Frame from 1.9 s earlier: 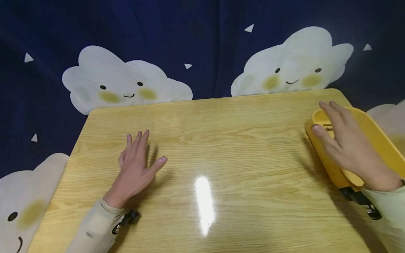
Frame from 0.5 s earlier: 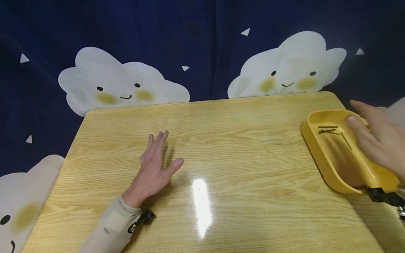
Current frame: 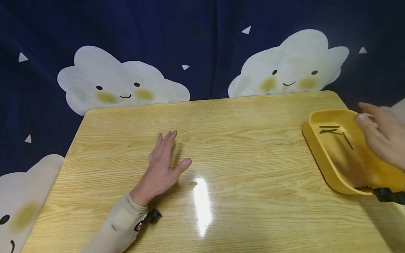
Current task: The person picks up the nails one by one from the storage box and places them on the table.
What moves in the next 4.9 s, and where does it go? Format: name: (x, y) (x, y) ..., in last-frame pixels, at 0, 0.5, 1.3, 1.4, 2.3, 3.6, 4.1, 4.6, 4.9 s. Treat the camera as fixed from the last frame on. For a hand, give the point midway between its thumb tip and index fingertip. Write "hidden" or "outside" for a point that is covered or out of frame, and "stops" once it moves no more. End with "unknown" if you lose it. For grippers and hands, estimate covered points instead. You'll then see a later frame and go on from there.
yellow plastic storage box: (354, 152) (354, 152) (354, 152) (354, 152) (350, 151) hidden (301, 146) (295, 147) (294, 146)
right hand: (363, 107) (372, 109) (375, 117) (375, 120) (371, 126) unknown

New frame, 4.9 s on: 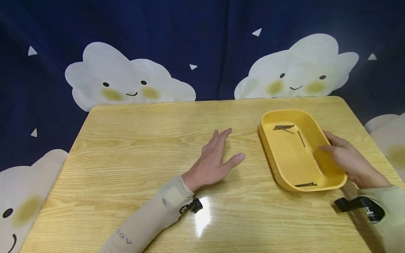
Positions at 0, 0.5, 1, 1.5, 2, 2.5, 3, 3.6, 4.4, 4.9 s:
yellow plastic storage box: (301, 150) (293, 149) (282, 147) (268, 145) (259, 145) (255, 145) (251, 145) (247, 144) (237, 143) (233, 143)
right hand: (318, 137) (310, 137) (299, 135) (286, 133) (277, 133) (273, 133) (270, 133) (266, 134) (256, 136) (252, 136)

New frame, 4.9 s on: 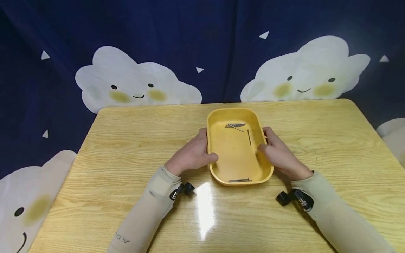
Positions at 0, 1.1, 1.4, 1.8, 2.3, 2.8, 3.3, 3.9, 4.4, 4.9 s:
left hand: (215, 143) (212, 143) (212, 143) (212, 142) (212, 142) (212, 142) (212, 141) (211, 139) (220, 131) (227, 130)
right hand: (258, 139) (256, 130) (257, 130) (256, 129) (256, 131) (257, 131) stops

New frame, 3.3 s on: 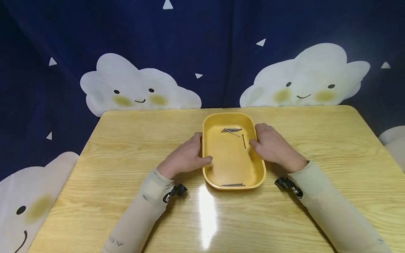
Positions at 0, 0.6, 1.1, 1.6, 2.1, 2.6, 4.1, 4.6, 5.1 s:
left hand: (209, 145) (208, 143) (217, 135) (224, 134) (230, 134) (230, 132) (228, 132) stops

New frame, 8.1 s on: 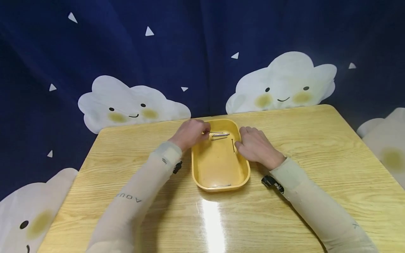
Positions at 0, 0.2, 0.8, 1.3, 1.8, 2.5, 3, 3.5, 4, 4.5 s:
thin metal nail: (216, 132) (211, 130) (199, 128) (184, 128) (177, 132) (173, 136) (171, 140) stops
left hand: (208, 133) (204, 132) (191, 130) (178, 130) (171, 134) (166, 140) (166, 142) stops

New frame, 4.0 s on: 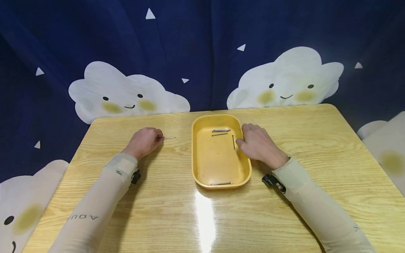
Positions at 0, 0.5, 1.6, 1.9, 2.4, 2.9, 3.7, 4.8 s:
left hand: (163, 139) (164, 139) (161, 137) (160, 135) (158, 132) (161, 127) (171, 124) (186, 118)

